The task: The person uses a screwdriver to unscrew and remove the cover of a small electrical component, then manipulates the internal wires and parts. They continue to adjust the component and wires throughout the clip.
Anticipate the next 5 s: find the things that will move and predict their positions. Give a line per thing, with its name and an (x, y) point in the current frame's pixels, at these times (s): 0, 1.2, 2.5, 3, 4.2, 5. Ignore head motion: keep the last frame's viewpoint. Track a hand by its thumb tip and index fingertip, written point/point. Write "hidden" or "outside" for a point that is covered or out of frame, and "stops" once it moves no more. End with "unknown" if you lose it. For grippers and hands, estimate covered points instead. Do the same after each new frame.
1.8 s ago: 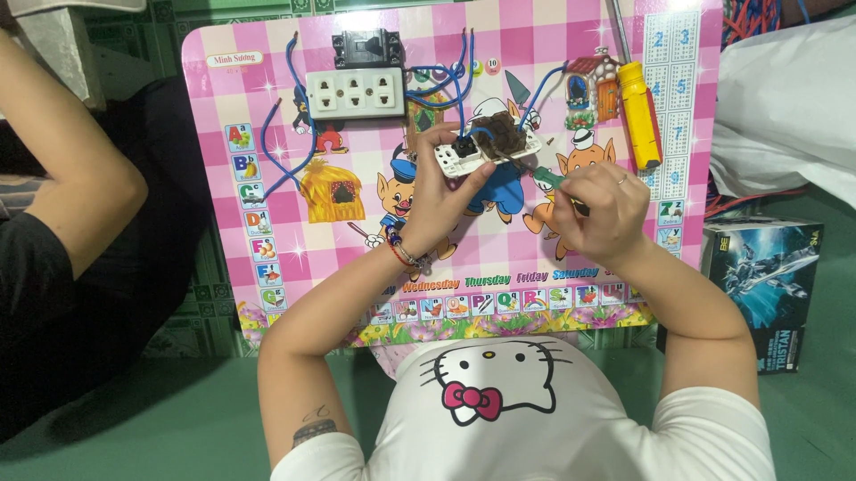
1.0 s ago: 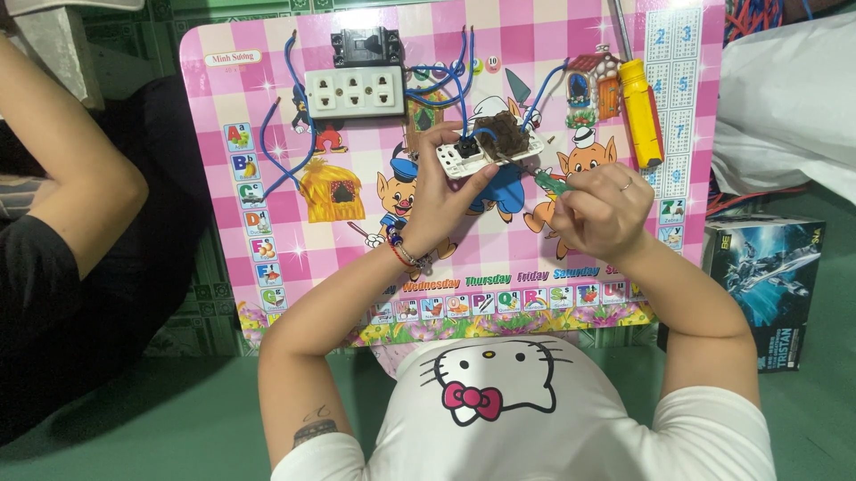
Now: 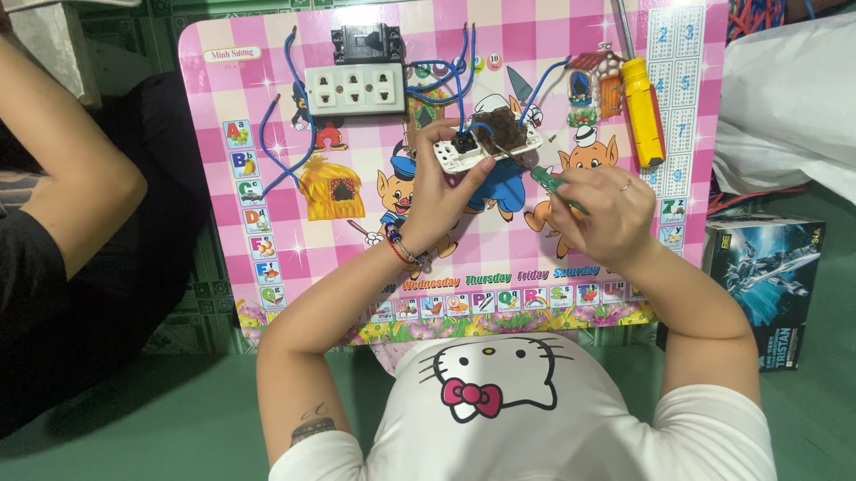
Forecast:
right hand: (548, 200)/(563, 188) (553, 199)/(574, 184) (558, 203)/(557, 190) (560, 206)/(572, 197) (560, 196)/(572, 185) (565, 191)/(570, 180)

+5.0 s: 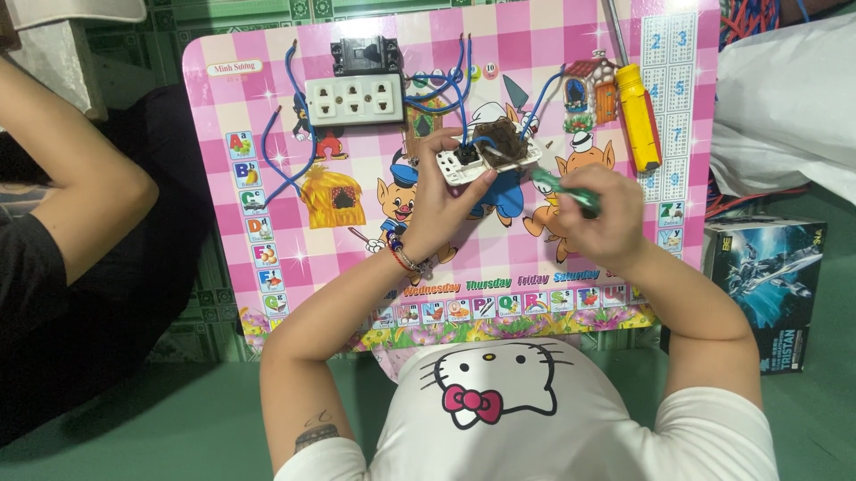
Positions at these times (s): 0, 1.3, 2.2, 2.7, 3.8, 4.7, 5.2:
white socket faceplate with dark terminal block: (488, 151) (487, 148) (487, 146) (488, 137) stops
short blue wire: (542, 94) (539, 89) (540, 80) (530, 68) (518, 55) stops
left hand: (490, 174)/(455, 147) (483, 170)/(448, 145) (495, 174)/(455, 148) (499, 163)/(458, 139) (483, 155)/(443, 138) stops
right hand: (560, 194)/(565, 183) (554, 206)/(558, 196) (538, 206)/(545, 198) (554, 192)/(555, 188) (536, 183)/(544, 176) (540, 196)/(556, 190) (546, 198)/(551, 180)

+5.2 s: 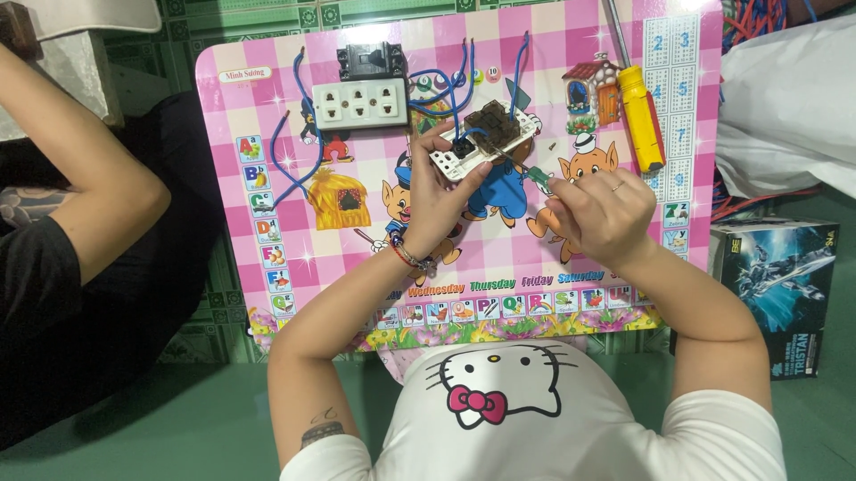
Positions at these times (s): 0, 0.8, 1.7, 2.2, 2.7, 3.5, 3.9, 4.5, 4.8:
white socket faceplate with dark terminal block: (486, 140) (486, 140) (497, 158) (468, 142) (484, 146) (484, 146) (497, 151) (500, 161) (499, 162)
green-handled screwdriver: (542, 179) (540, 180) (546, 178) (610, 141) (582, 150) (583, 185) (565, 168) (606, 128) (617, 133)
short blue wire: (518, 67) (517, 69) (536, 85) (498, 67) (495, 75) (508, 80) (516, 170) (595, 98) (591, 104)
left hand: (482, 163)/(447, 148) (482, 164)/(447, 147) (512, 193)/(468, 158) (481, 168)/(432, 150) (487, 174)/(451, 151) (485, 179)/(466, 151) (487, 187)/(479, 148) (494, 195)/(474, 145) (491, 192)/(473, 146)
right hand: (547, 201)/(552, 183) (543, 203)/(544, 188) (516, 169)/(525, 162) (582, 127)/(584, 123) (568, 136)/(563, 128) (553, 160)/(551, 153) (550, 149)/(541, 142) (581, 105)/(604, 70) (595, 110)/(611, 75)

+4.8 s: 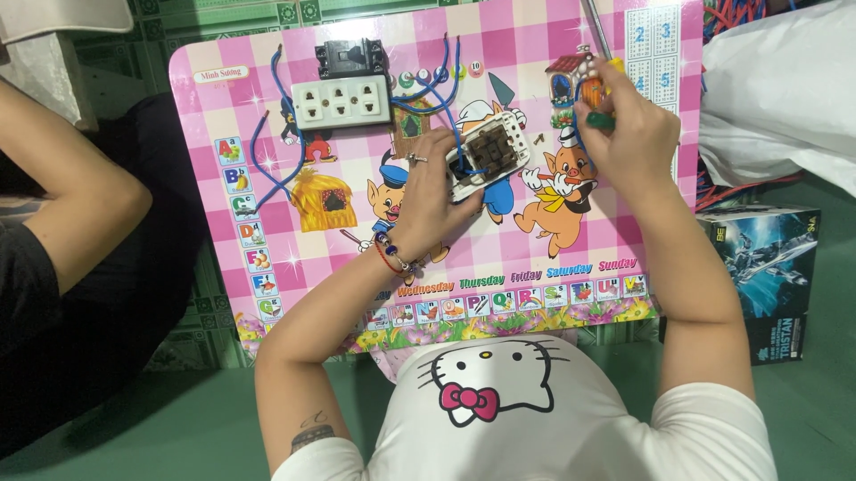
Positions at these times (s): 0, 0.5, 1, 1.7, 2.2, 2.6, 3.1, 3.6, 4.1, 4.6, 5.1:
white socket faceplate with dark terminal block: (487, 155) (484, 154) (485, 152) (487, 153) (488, 152) (488, 153) (489, 161) (488, 165) (482, 179) (465, 139) (461, 140)
green-handled screwdriver: (605, 123) (621, 106) (616, 114) (561, 144) (595, 117) (589, 131) (627, 157) (556, 179) (539, 177) (515, 134) (516, 154)
left hand: (480, 186)/(460, 139) (483, 187)/(457, 137) (482, 188)/(458, 141) (483, 187)/(459, 140) (486, 187)/(458, 140) (486, 187)/(459, 140) (490, 188)/(448, 138) (499, 200)/(456, 141) (503, 206)/(464, 141) (488, 162)/(454, 82) (489, 169)/(457, 82)
right hand: (582, 101)/(598, 64) (573, 109)/(610, 100) (594, 98)/(599, 96) (541, 135)/(540, 128) (577, 106)/(577, 99) (577, 124)/(569, 106) (601, 132)/(607, 120) (518, 175)/(525, 159) (515, 177)/(513, 176) (493, 132)/(487, 138) (503, 127)/(497, 144)

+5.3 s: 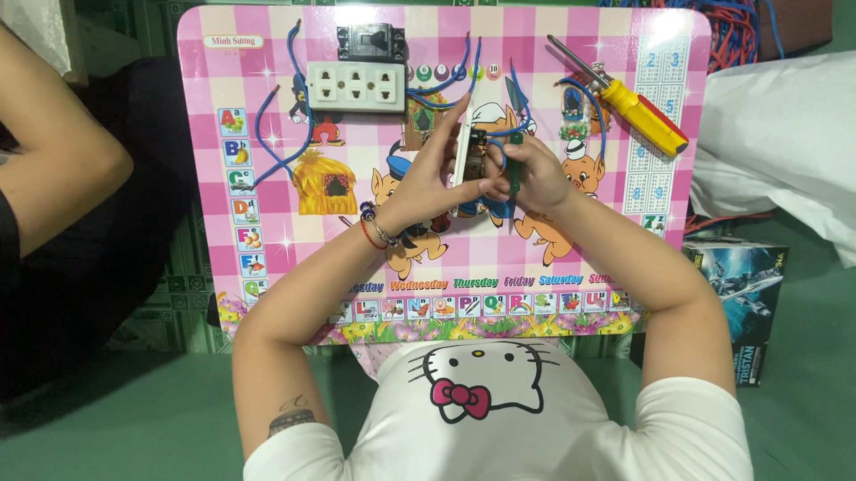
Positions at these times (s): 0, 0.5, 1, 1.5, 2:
green-handled screwdriver: (514, 171) (561, 160) (529, 182) stops
left hand: (492, 185)/(470, 95) (494, 184)/(450, 90) (491, 200)/(466, 97) stops
right hand: (506, 147)/(498, 161) (609, 171)/(578, 151) (545, 201)/(538, 184) (537, 207)/(540, 188) (534, 206)/(538, 188)

